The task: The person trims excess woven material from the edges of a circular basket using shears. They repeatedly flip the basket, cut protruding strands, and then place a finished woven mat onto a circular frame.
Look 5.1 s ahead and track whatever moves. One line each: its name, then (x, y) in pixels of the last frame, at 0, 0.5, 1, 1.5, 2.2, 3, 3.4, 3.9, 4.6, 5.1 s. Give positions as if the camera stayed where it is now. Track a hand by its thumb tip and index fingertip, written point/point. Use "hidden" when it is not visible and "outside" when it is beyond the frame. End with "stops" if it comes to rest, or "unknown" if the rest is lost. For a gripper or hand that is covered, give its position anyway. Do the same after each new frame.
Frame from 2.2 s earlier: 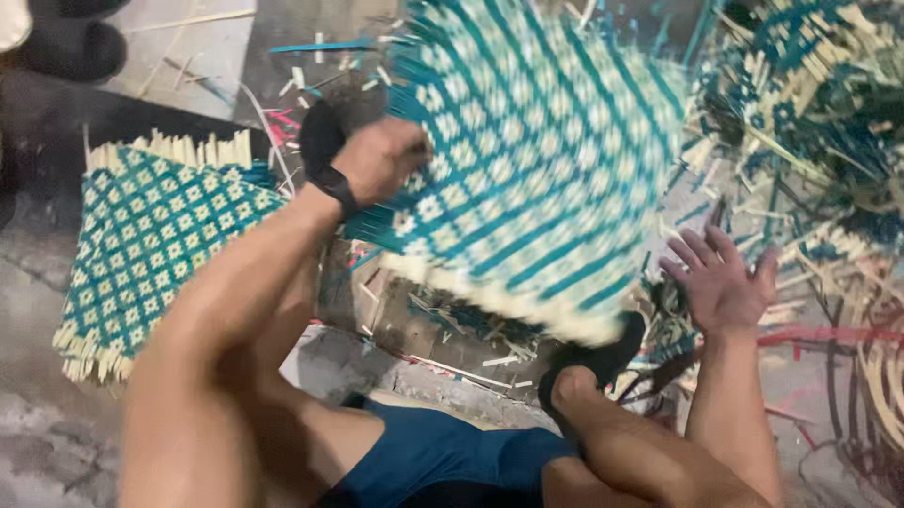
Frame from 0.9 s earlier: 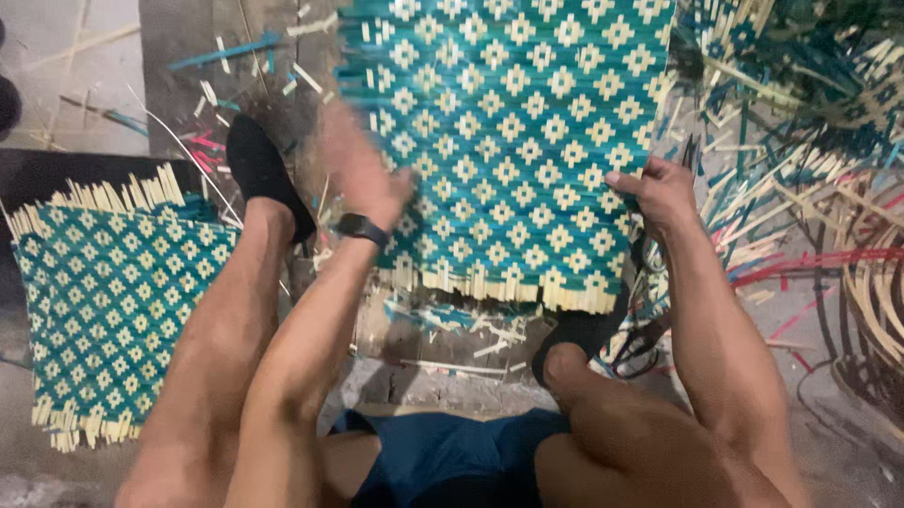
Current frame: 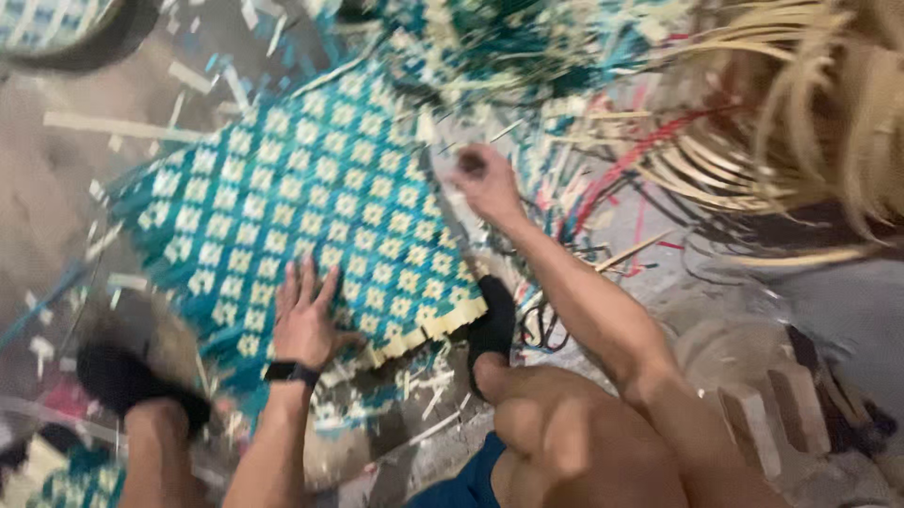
thin bamboo hoop: hidden hidden hidden (360, 288) (409, 357) (337, 277) (327, 239) (159, 127) (256, 245) (254, 216)
left hand: (361, 344)/(336, 266) (364, 333)/(336, 254) (356, 243)/(317, 190) (179, 302)/(205, 282) (145, 264)/(243, 317) (115, 275)/(186, 310) (89, 279)/(163, 312) outside/(55, 299) outside/(8, 279) outside/(14, 331)

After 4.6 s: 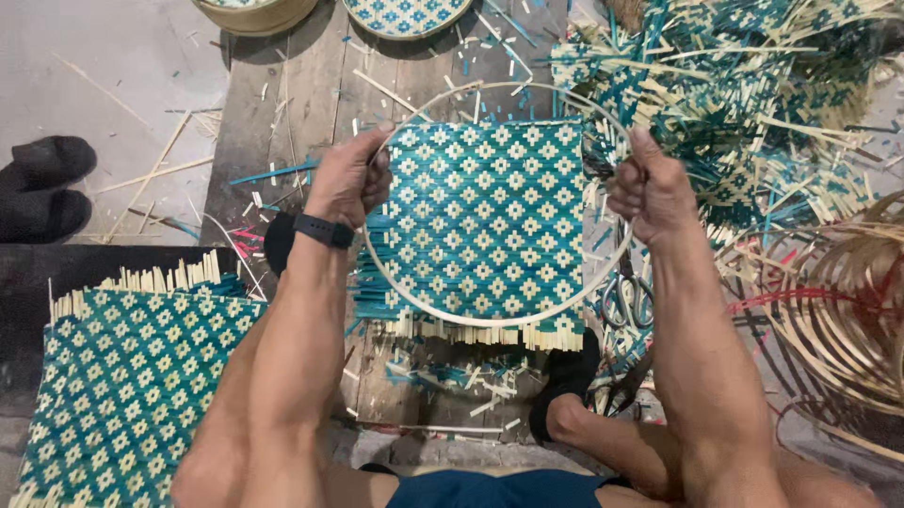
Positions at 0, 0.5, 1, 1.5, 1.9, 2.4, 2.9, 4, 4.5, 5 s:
thin bamboo hoop: (497, 203) (508, 186) (495, 176) (487, 195) (479, 180) (470, 184) (520, 186) (464, 229) (484, 240) (474, 247)
left hand: (381, 123)/(376, 156) (368, 167)/(371, 178) (354, 182)/(370, 213) (353, 174)/(365, 192) (348, 169)/(359, 186) (346, 189)/(360, 204) (464, 218)/(451, 205) (373, 242)/(369, 242) (402, 248)/(394, 245) (399, 250)/(394, 247)
right hand: (644, 127)/(643, 177) (636, 140)/(605, 156) (646, 138)/(617, 160) (623, 155)/(600, 180) (604, 163)/(590, 164) (582, 185)/(579, 173) (611, 138)/(585, 158) (554, 213)/(545, 208) (560, 247)/(566, 239) (541, 255)/(546, 247)

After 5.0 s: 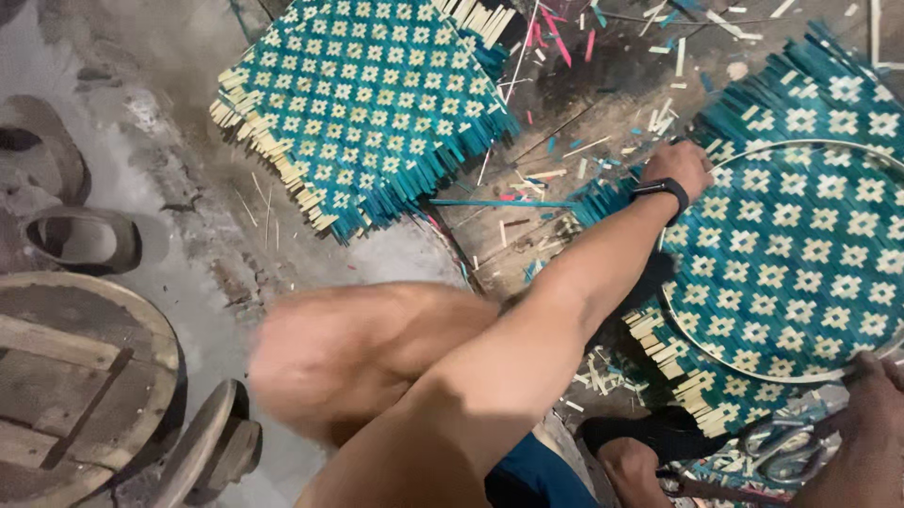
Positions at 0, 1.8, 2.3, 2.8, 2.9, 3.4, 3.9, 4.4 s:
teal and cream woven mat: (784, 254) (804, 281) (801, 275) (811, 280) (814, 281) (783, 297) (758, 294) (777, 282)
thin bamboo hoop: (791, 260) (814, 286) (800, 271) (813, 278) (816, 279) (784, 295) (758, 292) (787, 285)
left hand: (711, 177)/(709, 168) (739, 181)/(747, 162) unknown
right hand: (852, 348)/(869, 345) (673, 353)/(740, 288) (659, 316)/(718, 286) (826, 276)/(878, 260) outside outside outside (833, 161)/(851, 183)

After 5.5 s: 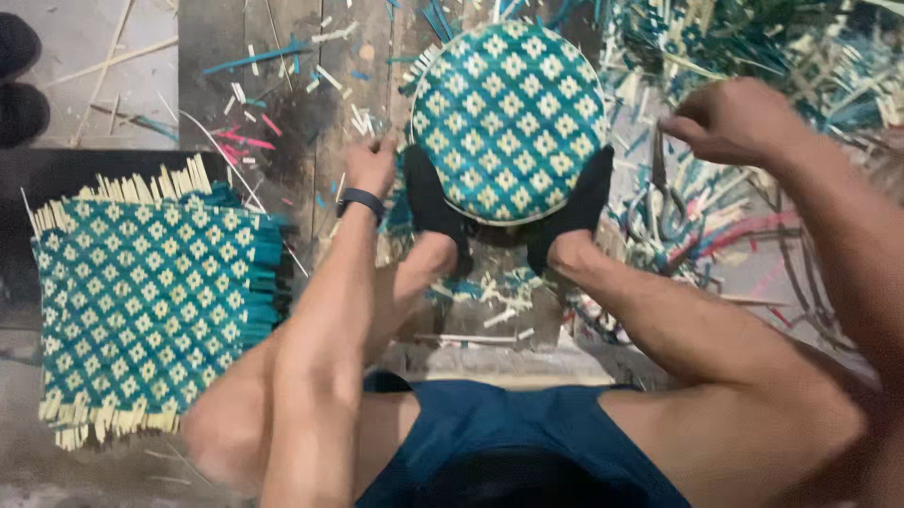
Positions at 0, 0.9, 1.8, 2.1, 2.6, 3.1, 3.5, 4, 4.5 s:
teal and cream woven mat: (508, 120) (550, 49) (538, 175) (540, 183) (526, 188) (522, 192) (529, 185) (526, 190) (521, 196)
thin bamboo hoop: (508, 123) (547, 60) hidden hidden hidden hidden hidden hidden hidden
round wooden mold: hidden hidden (538, 180) (535, 190) (524, 194) (521, 196) (527, 192) (525, 198) (522, 204)
gray-handled metal shears: (661, 193) (661, 193) (661, 193) (661, 193) (648, 229) (629, 202) (627, 175) (609, 179) (607, 173)
left hand: (390, 135)/(385, 137) (352, 94)/(368, 83) (513, 255)/(528, 225) (516, 255)/(526, 219) (556, 141)/(479, 157) (553, 138)/(476, 153) (567, 145)/(480, 152) (569, 172)/(489, 148) (573, 186)/(496, 147)
right hand: (657, 128)/(669, 121) (716, 83)/(683, 71) (557, 159)/(556, 115) (560, 174)/(570, 134) (638, 267)/(657, 250) (627, 216)/(652, 214) (628, 187)/(646, 177) (618, 194)/(636, 187) (616, 185)/(625, 176)

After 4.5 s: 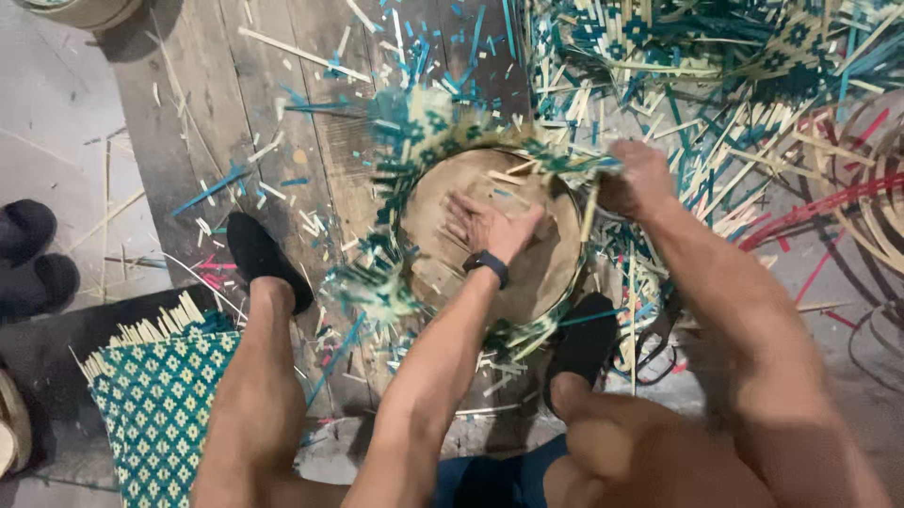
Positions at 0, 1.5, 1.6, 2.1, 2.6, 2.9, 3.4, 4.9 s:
teal and cream woven mat: (483, 233) (478, 231) (477, 232) (475, 233) (472, 235) (469, 235) stops
round wooden mold: (490, 237) (480, 238) (479, 239) (477, 240) (474, 240) (469, 240) stops
gray-handled metal shears: (586, 169) (582, 191) (585, 188) (590, 199) (591, 190) (552, 169) (546, 167) hidden
left hand: (540, 203)/(448, 185) (549, 268)/(498, 185) (549, 269)/(499, 185) (548, 268)/(495, 184) (540, 279)/(504, 196) (527, 286)/(507, 205) (507, 286)/(517, 228) (463, 172)/(428, 221)
right hand: (603, 177)/(611, 164) (594, 195)/(616, 187) (595, 196)/(616, 186) (598, 211)/(620, 199) (596, 192)/(613, 169) (605, 182)/(613, 172) (596, 179)/(602, 169) (571, 180)/(573, 171)

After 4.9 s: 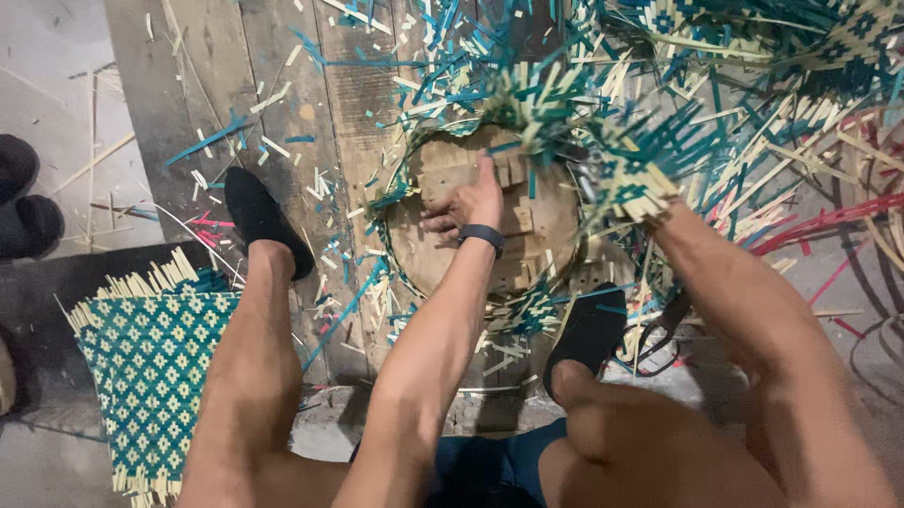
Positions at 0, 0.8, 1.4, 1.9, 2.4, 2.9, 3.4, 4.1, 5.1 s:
round wooden mold: (483, 216) (484, 218) (482, 225) (480, 228) (474, 227) (464, 217) (474, 226) (477, 220) (479, 220)
left hand: (489, 149)/(446, 198) (529, 175)/(443, 178) (544, 199)/(456, 175) (549, 230)/(474, 175) (547, 264)/(493, 182) (527, 266)/(507, 194) (505, 296)/(524, 220) (482, 302)/(524, 245) (567, 263)/(562, 252)
right hand: (601, 168)/(604, 158) (597, 142)/(601, 133) (642, 161)/(647, 152) (616, 144)/(622, 134) (614, 140)/(616, 128) (627, 140)/(638, 132) (618, 167)/(622, 149) (597, 149)/(606, 134) unknown

